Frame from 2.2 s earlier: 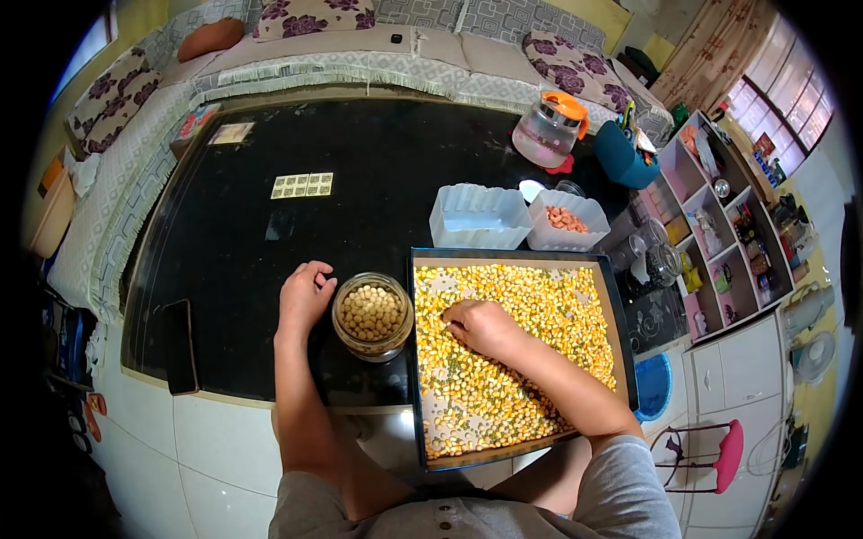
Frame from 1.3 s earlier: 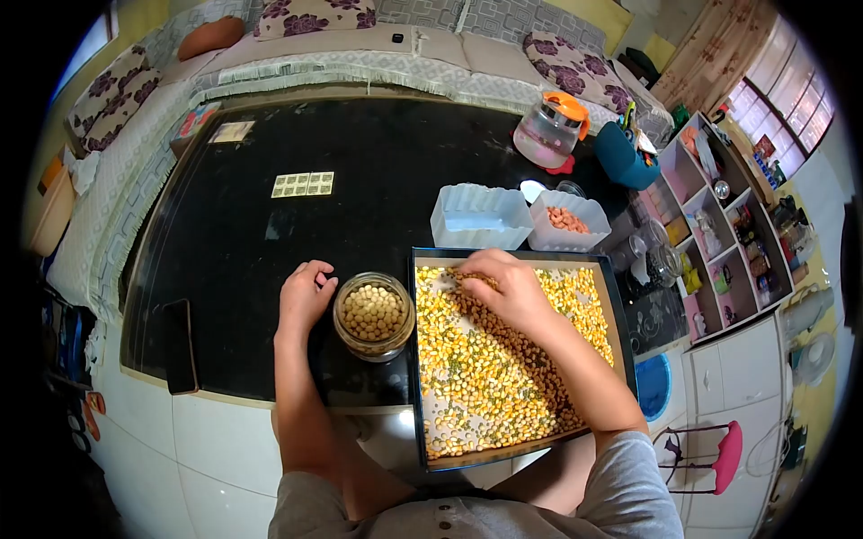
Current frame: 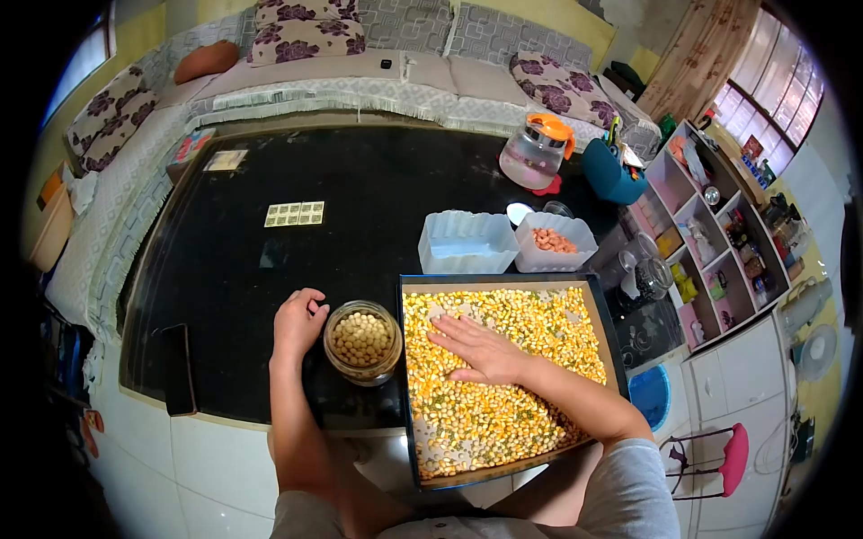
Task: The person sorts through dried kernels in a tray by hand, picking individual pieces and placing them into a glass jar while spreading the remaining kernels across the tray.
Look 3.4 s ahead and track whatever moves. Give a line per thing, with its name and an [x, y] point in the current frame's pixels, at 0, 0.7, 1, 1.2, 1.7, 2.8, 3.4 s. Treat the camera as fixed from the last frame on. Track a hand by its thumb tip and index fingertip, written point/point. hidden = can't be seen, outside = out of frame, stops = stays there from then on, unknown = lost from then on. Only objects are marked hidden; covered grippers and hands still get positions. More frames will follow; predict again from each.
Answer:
right hand: [449, 379]/[432, 331] [447, 309]/[443, 300] [459, 308]/[456, 301] [460, 303]/[458, 295] [454, 307]/[454, 301] [443, 330]/[435, 321] [442, 342]/[442, 337]

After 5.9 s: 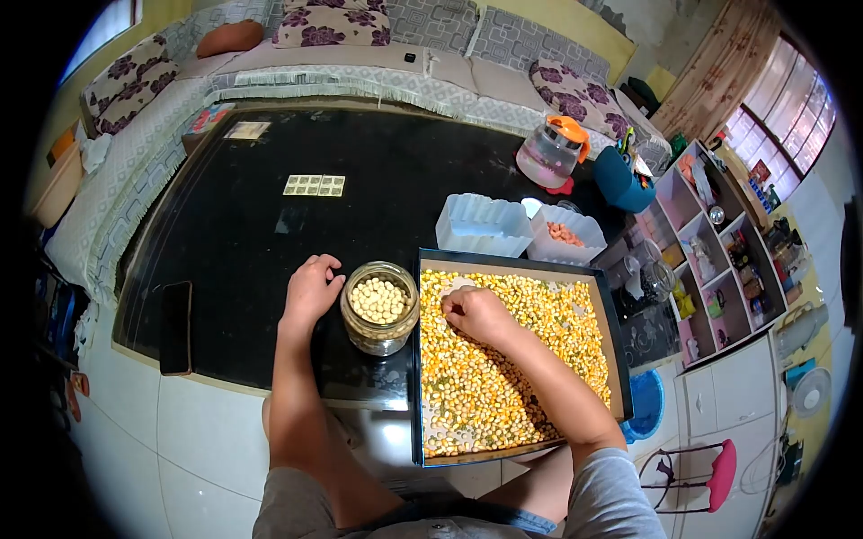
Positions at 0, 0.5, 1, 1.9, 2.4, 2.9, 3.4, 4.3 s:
left hand: [339, 279]/[335, 267] [339, 279]/[335, 267] [339, 279]/[335, 268] [339, 278]/[335, 267] [339, 279]/[335, 267] [340, 279]/[335, 268] [336, 277]/[334, 267] [338, 305]/[332, 281]
right hand: [449, 316]/[451, 312] [485, 318]/[482, 315] [490, 319]/[487, 317] [485, 308]/[483, 306] [397, 284]/[393, 274] [454, 375]/[451, 320] [445, 402]/[431, 350] [494, 335]/[498, 300]

